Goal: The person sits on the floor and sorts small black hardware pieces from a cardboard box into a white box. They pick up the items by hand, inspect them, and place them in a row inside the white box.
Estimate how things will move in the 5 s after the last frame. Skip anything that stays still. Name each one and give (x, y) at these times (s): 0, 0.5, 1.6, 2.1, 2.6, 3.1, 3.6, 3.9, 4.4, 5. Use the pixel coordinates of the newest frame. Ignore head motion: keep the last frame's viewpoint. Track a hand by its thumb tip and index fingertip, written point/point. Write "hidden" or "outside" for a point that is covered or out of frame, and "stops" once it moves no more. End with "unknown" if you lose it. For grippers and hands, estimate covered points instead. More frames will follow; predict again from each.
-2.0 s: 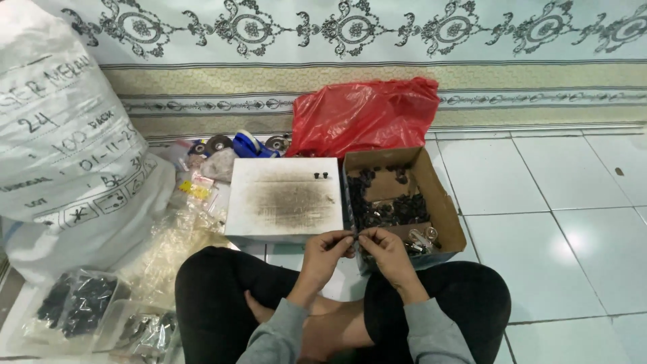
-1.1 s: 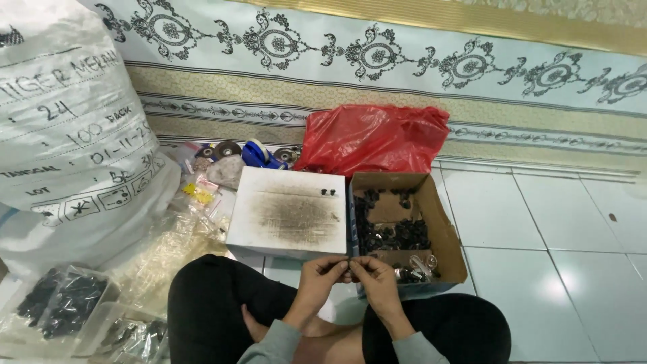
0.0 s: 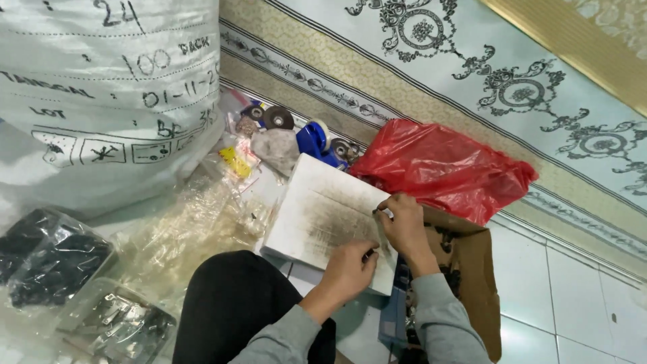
left hand: (376, 253)/(380, 246) (378, 255)/(382, 248) (450, 319)/(451, 312) (452, 288)/(451, 277) (454, 290)/(458, 286) (450, 292)/(451, 290) (460, 293)/(457, 292) (453, 290)/(451, 293) (455, 293)/(447, 291) (470, 298)/(460, 295)
right hand: (382, 214)/(381, 208) (379, 217)/(380, 208) (459, 325)/(455, 319) (462, 314)/(456, 305) (470, 320)/(461, 321) (476, 323)/(466, 323) (460, 306)/(452, 307) (448, 292)/(440, 296) (451, 294)/(443, 296) (499, 318)/(484, 314)

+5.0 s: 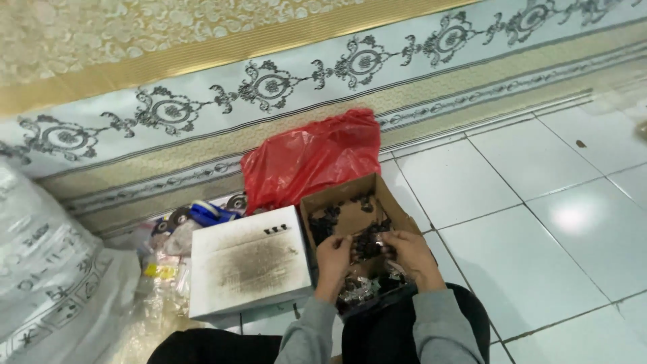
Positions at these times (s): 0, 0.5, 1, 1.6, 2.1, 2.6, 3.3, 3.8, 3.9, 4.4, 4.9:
small black hardware piece: hidden (295, 339) outside outside (257, 264) (257, 233) stops
bunch of small dark pins: hidden outside hidden hidden hidden hidden hidden (281, 320) (292, 305) hidden hidden
left hand: (350, 237)/(351, 239) (239, 362)/(250, 355) outside outside (271, 328)/(279, 314) (279, 335)/(286, 323) (277, 338)/(282, 324) (289, 315)/(295, 303) (300, 299)/(305, 288) (379, 250)/(377, 241) (380, 253)/(374, 248)
right hand: (379, 235)/(382, 239) (288, 346)/(287, 345) outside outside (247, 268)/(248, 266) (249, 235)/(248, 231) (259, 230)/(256, 220) (371, 255)/(382, 262) (379, 277)/(387, 254) (403, 252)/(402, 257) (393, 250)/(392, 258)

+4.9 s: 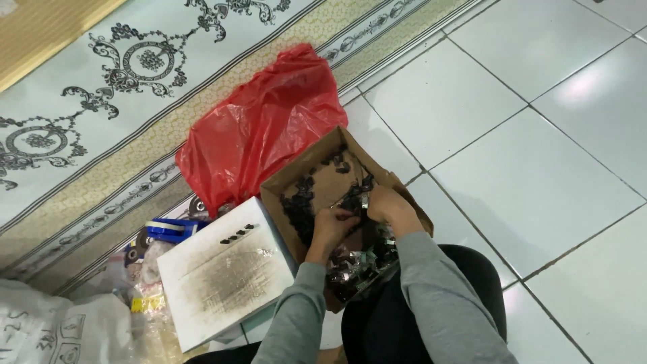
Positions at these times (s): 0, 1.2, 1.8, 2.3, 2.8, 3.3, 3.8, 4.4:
small black hardware piece: hidden hidden (291, 303) (262, 354) (262, 360) (250, 332) (210, 252) (215, 247)
bunch of small dark pins: hidden hidden (264, 345) hidden hidden hidden (226, 335) (225, 336)
left hand: (360, 220)/(354, 214) (355, 226)/(357, 226) (257, 342)/(267, 330) outside/(243, 363) outside (221, 360)/(227, 346) (227, 326)/(231, 313) (225, 328)/(231, 317)
right hand: (377, 207)/(378, 216) (372, 209)/(375, 219) (279, 317)/(285, 326) outside outside (232, 358)/(232, 347) (194, 266)/(194, 260) (200, 261)/(198, 254)

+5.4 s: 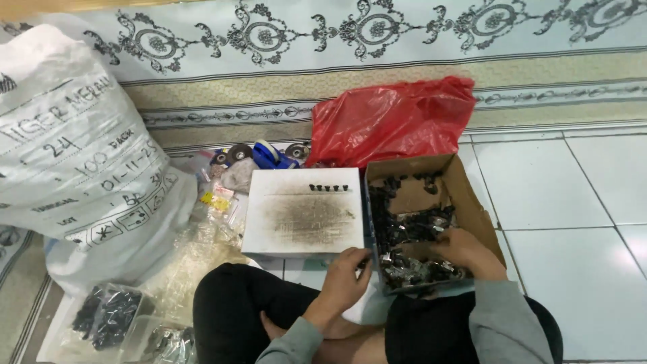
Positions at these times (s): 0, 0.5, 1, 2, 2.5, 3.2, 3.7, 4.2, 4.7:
small black hardware piece: hidden hidden hidden hidden hidden hidden hidden (336, 254) (322, 265)
left hand: (370, 263)/(373, 252) (422, 228)/(422, 222) (422, 224)/(423, 225) (448, 212)/(443, 212) (442, 225)/(438, 224) (415, 262)/(415, 272) (392, 238)/(396, 255) (307, 267)/(315, 261) (308, 271)/(313, 264)
right hand: (430, 247)/(439, 239) (435, 237)/(441, 233) (448, 233)/(449, 238) (449, 225)/(446, 227) (443, 229)/(443, 233) (419, 261)/(417, 266) (410, 241)/(412, 246) (331, 260)/(332, 268) (318, 272)/(317, 273)

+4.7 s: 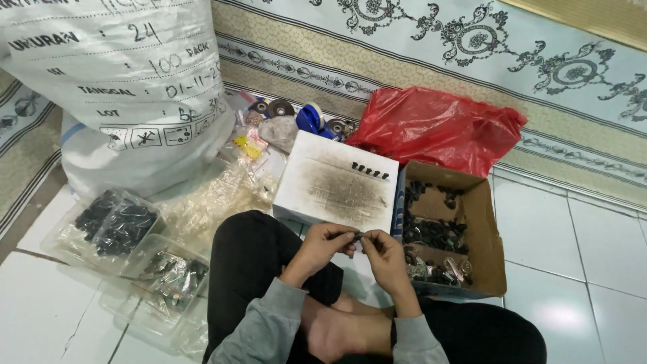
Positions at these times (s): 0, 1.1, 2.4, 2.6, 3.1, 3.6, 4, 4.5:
small black hardware piece: (359, 235) (348, 164) stops
bunch of small dark pins: hidden (330, 217) (338, 223) (360, 226) hidden hidden hidden hidden
left hand: (354, 235)/(357, 231) (341, 212)/(343, 206) (351, 220)/(348, 213) (371, 223)/(370, 216) (453, 236)/(458, 235) (448, 231)/(449, 232) (452, 234)/(443, 230) (446, 237)/(444, 242)
right hand: (363, 239)/(360, 239) (348, 162)/(350, 159) (451, 209)/(451, 204) (464, 247)/(467, 246) (451, 255)/(448, 249) (462, 245)/(455, 240) (445, 234)/(441, 238) (449, 237)/(445, 245)

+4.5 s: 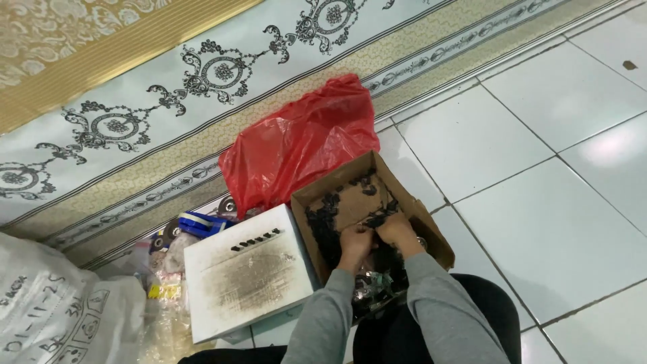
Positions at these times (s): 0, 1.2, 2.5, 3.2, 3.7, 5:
small black hardware piece: hidden (274, 331) (220, 275) (223, 251) stops
left hand: (374, 230)/(376, 235) (256, 351)/(262, 335) (242, 333)/(242, 307) (233, 329)/(237, 305) (238, 326)/(245, 306) (359, 252)/(360, 254)
right hand: (379, 225)/(383, 235) (265, 344)/(268, 351) (208, 284)/(210, 279) (215, 258)/(214, 253) (207, 258)/(207, 250) (376, 248)/(376, 251)

